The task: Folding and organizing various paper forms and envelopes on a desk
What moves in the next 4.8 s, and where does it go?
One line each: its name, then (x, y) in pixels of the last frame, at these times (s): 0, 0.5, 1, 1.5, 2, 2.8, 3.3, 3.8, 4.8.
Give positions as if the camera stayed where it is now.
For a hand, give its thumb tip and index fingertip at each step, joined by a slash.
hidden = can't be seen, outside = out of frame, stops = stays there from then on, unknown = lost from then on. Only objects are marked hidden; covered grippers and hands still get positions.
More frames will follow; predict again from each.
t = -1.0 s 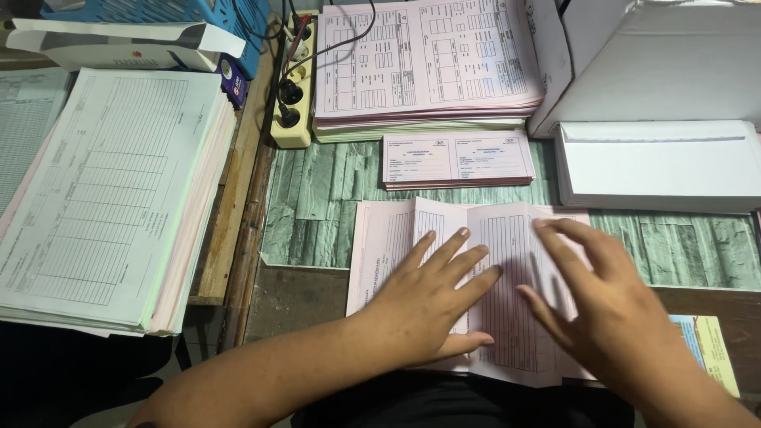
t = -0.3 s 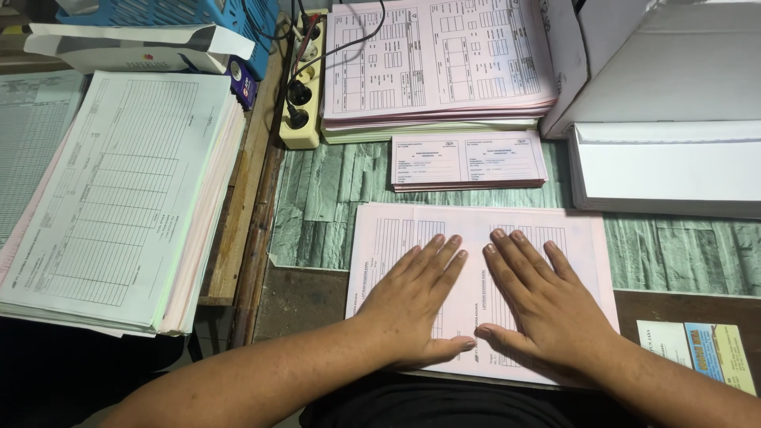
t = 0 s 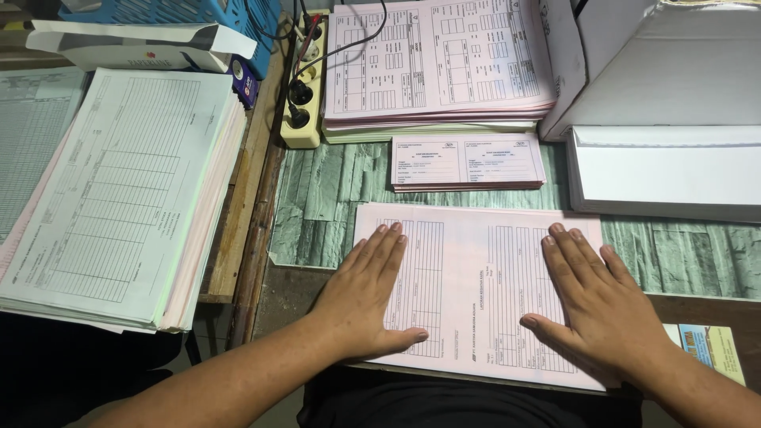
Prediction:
pink form with four printed panels: (466, 159) (466, 159) (466, 159) (466, 159) (466, 159) (464, 157) (494, 176) (549, 204) (500, 196)
left hand: (427, 338)/(406, 238) (479, 334)/(472, 245) (428, 306)/(384, 229) (478, 318)/(461, 243) (430, 309)/(386, 231) (437, 180)/(447, 164) (447, 172)/(453, 150) (484, 244)/(484, 173) (447, 209)/(457, 174)
right hand: (524, 320)/(544, 239) (470, 305)/(474, 241) (523, 309)/(547, 239) (474, 307)/(486, 246) (519, 310)/(548, 242) (518, 214)/(506, 222) (527, 200)/(535, 167) (528, 211)/(531, 196) (567, 197)/(550, 179)

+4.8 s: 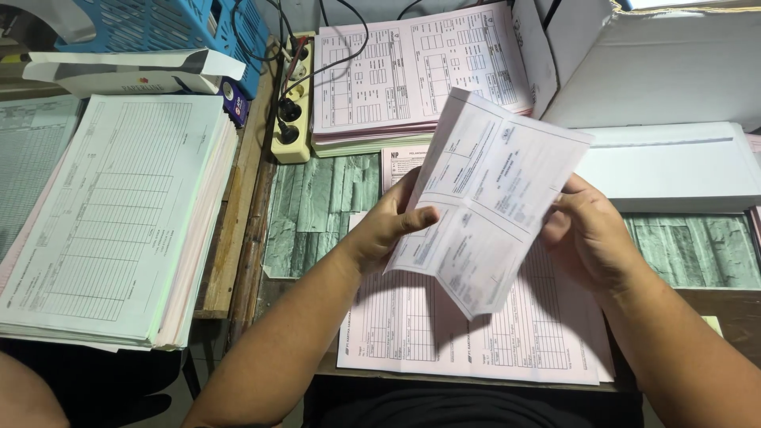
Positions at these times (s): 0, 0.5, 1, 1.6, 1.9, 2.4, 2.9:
pink form with four printed panels: (485, 200) (499, 194) (496, 256) (471, 288) stops
left hand: (433, 214)/(443, 180) (397, 163)/(396, 176) (359, 240)/(350, 254) (369, 274)/(337, 211) (473, 308)/(461, 231) (463, 298)/(459, 231) (422, 310)/(390, 228)
right hand: (549, 198)/(532, 181) (634, 155)/(627, 167) (654, 202)/(647, 213) (572, 261)/(606, 197) (489, 289)/(489, 231) (471, 288)/(469, 230) (515, 300)/(537, 229)

